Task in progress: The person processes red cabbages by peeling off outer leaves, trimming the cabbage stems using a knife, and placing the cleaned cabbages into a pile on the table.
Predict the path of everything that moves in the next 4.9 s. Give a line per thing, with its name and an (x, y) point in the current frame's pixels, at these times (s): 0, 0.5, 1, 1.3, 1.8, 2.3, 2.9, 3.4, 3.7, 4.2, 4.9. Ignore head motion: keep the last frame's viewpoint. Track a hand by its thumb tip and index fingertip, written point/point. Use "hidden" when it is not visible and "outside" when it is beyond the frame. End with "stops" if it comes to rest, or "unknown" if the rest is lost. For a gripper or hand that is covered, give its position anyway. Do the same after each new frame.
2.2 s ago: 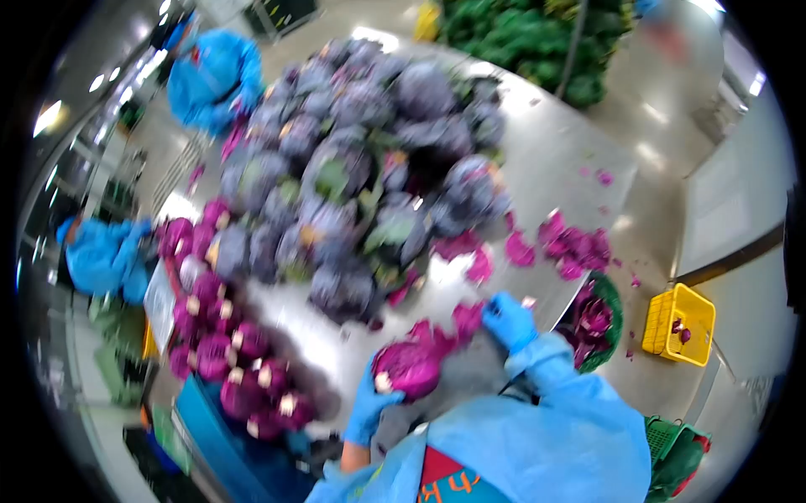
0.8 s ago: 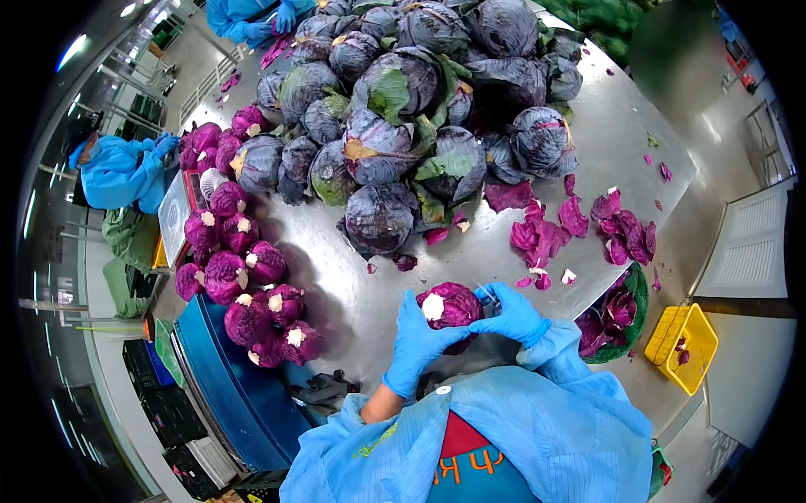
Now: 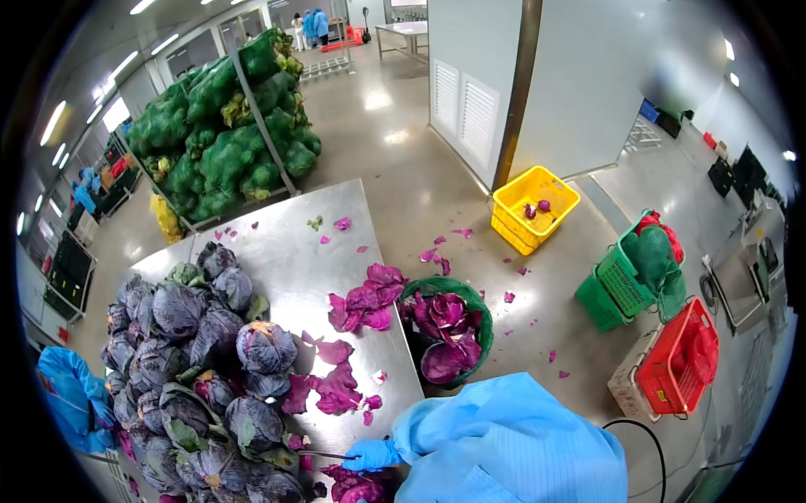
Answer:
curved knife with wooden handle: (334, 455) (341, 453) (324, 354) (324, 359) (325, 367) (344, 274) (363, 320) (428, 317) (397, 394) (369, 397) (318, 478)
heap of purple leaf scraps: (366, 299) (366, 299) (366, 299) (366, 299) (360, 306) (357, 329) (381, 310) (421, 302) (426, 310) (435, 323) (435, 323)
bunch of torn purple leaves: (338, 390) (338, 390) (338, 390) (334, 397) (350, 376) (345, 366) (377, 333) hidden hidden hidden hidden
left hand: (364, 500)/(349, 496) outside/(342, 495) (381, 502)/(355, 491) (384, 495)/(344, 488) (371, 491)/(330, 502) (360, 471)/(301, 470) (403, 345)/(354, 321) (449, 351)/(439, 342) (414, 395)/(415, 392) (403, 412)/(408, 414) (368, 489)/(354, 490)
right hand: (341, 466)/(357, 472) (344, 465)/(356, 472) (333, 371)/(327, 356) (324, 390)/(310, 390) (343, 362)/(323, 360) (352, 290)/(347, 275) (376, 319)/(361, 316) (417, 327)/(411, 321) (428, 351)/(417, 315) (434, 369)/(413, 352) (346, 499)/(344, 502)

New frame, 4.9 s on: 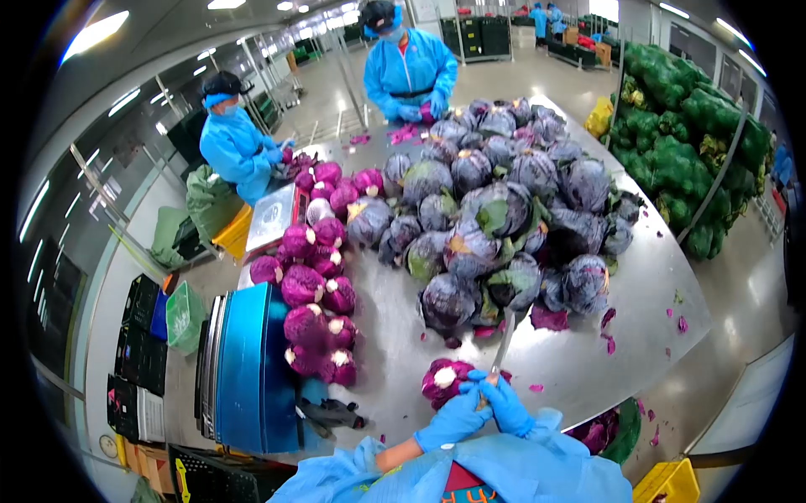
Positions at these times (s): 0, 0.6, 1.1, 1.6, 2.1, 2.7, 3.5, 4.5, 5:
peeled red cabbage: (447, 382) (451, 383) (441, 378) (433, 373) (445, 379) stops
curved knife with wooden handle: (499, 357) (534, 373) (533, 375) (533, 375) (533, 375) (526, 371) (530, 374) (530, 374) (536, 366)
left hand: (496, 405)/(486, 389) (435, 391)/(414, 372) (439, 373)/(435, 361) (419, 360)/(424, 357) (445, 379)/(442, 363) (338, 474)/(345, 480) (366, 476)/(366, 486) (417, 382)/(407, 392) (462, 391)/(428, 351)
right hand: (482, 385)/(471, 379) (540, 390)/(550, 380) (495, 381)/(498, 369) (458, 407)/(457, 393) (390, 454)/(376, 454) (522, 388)/(517, 379) (514, 400)/(509, 390) (571, 313)/(571, 295) (534, 379)/(544, 367)

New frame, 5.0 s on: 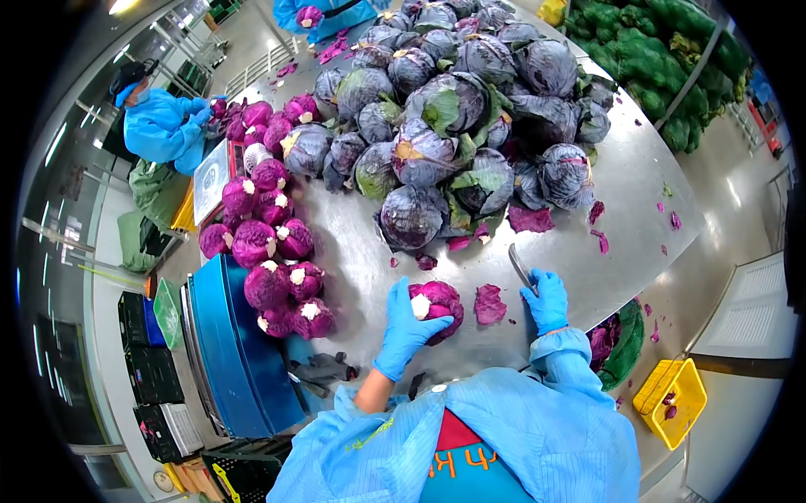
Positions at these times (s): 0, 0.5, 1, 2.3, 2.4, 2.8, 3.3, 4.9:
peeled red cabbage: (433, 311) (410, 311) (413, 309) (479, 311) (479, 309) (480, 307) (482, 304) (478, 313)
curved knife with wooden handle: (525, 277) (502, 280) (581, 283) (492, 322) (490, 320) (489, 308) (485, 294) hidden
purple cabbage leaf: (489, 304) (484, 306) hidden (583, 305) stops
left hand: (448, 320)/(400, 282) (379, 310)/(405, 298) (385, 314)/(405, 301) (492, 334)/(470, 286) (494, 332)/(472, 286) (493, 329)/(462, 277) (495, 321)/(465, 274) (498, 316)/(473, 280)
right hand: (526, 291)/(535, 275) (491, 295)/(489, 290) (562, 284)/(564, 278) (497, 332)/(506, 337) (495, 330)/(505, 333) (498, 316)/(500, 317) (497, 303)/(506, 314) (541, 287)/(541, 299)

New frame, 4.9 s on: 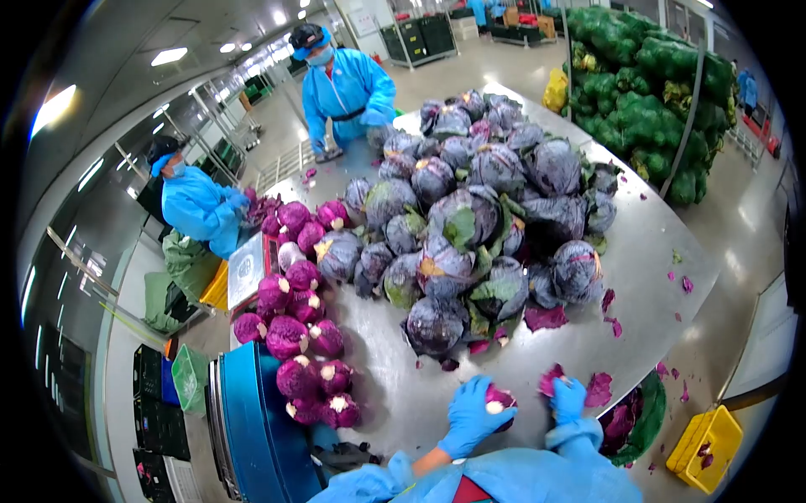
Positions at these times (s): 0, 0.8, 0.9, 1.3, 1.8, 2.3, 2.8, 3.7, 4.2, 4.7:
peeled red cabbage: (495, 407) (481, 397) (479, 396) (487, 409) (486, 408) (491, 407) (483, 406) (498, 418) (485, 413) (488, 414)
curved knife with wooden handle: hidden hidden (532, 362) (537, 377) (532, 379) (529, 383) (530, 397) (521, 399) (516, 400) (492, 415)
purple leaf with white base: (550, 381) (605, 363) (612, 360) (637, 349) stops
small purple leaf piece: hidden hidden hidden hidden hidden hidden hidden (513, 390) (611, 352) (611, 352)

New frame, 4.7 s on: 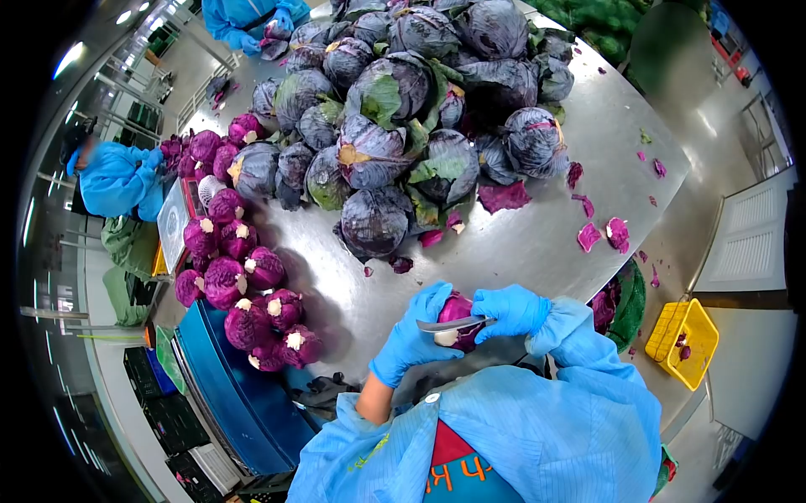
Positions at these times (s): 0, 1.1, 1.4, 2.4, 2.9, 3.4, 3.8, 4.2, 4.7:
peeled red cabbage: (458, 323) (437, 320) (430, 327) (434, 327) (435, 328) (427, 330) (440, 326) (434, 333) (413, 320)
curved knife with wooden handle: (463, 323) (487, 306) (557, 249) (507, 277) (463, 302) (505, 261) (439, 288) (450, 293) hidden
small purple leaf piece: hidden hidden hidden (512, 296) (560, 193) stops
torn purple leaf piece: hidden hidden hidden hidden hidden (510, 279) (549, 210) stops
left hand: (460, 353)/(449, 288) (450, 332)/(407, 294) (443, 351)/(405, 302) (442, 353)/(412, 295) (448, 350)/(409, 303) (441, 350)/(407, 299) (444, 345)/(405, 289) (429, 332)/(421, 314) (382, 337)/(411, 305)
right hand: (480, 338)/(477, 318) (485, 309)/(482, 296) (544, 272)/(557, 243) (511, 297)/(513, 285) (450, 316)/(458, 316) (510, 277)/(519, 271) (434, 313)/(433, 290) (446, 297)/(458, 294) (510, 289)/(516, 274)

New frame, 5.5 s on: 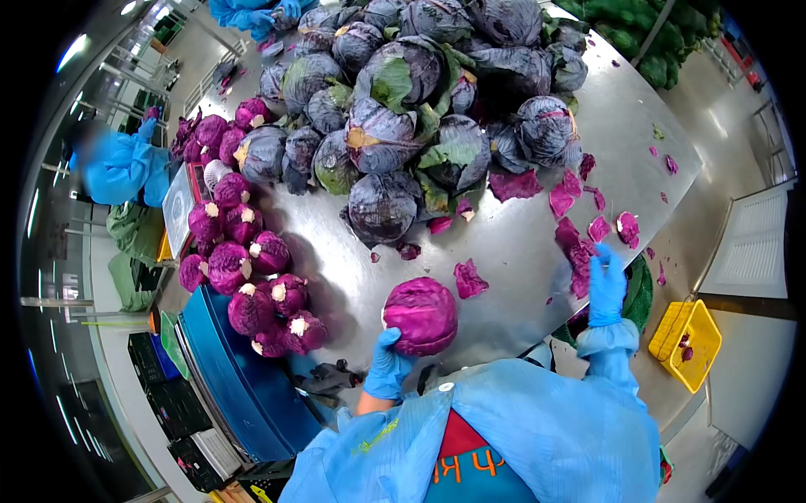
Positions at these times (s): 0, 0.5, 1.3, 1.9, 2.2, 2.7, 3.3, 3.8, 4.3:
peeled red cabbage: (419, 317) (455, 315) (492, 284) (485, 293) (484, 292) (484, 288) (483, 289) (490, 291) (457, 297)
curved knife with wooden handle: hidden (547, 267) (509, 299) (497, 304) (490, 294) (486, 283) (503, 260) (503, 262) (597, 250)
crumpled purple leaf: (470, 279) (552, 249) hidden hidden hidden hidden hidden hidden hidden
purple cabbage leaf: hidden hidden hidden hidden hidden hidden hidden (509, 276) (577, 257)
left hand: (398, 331)/(412, 299) (472, 338)/(423, 293) (510, 307)/(478, 263) (498, 318)/(476, 268) (498, 316)/(474, 267) (499, 311)/(473, 267) (497, 314)/(471, 256) (501, 315)/(482, 259) (470, 328)/(437, 271)
right hand: (583, 259)/(587, 247) (557, 242)/(567, 230) (513, 311)/(524, 317) (506, 310)/(513, 317) (500, 304)/(506, 311) (496, 292)/(510, 297) (498, 286)/(500, 269) (505, 283)/(508, 275) (579, 265)/(593, 244)

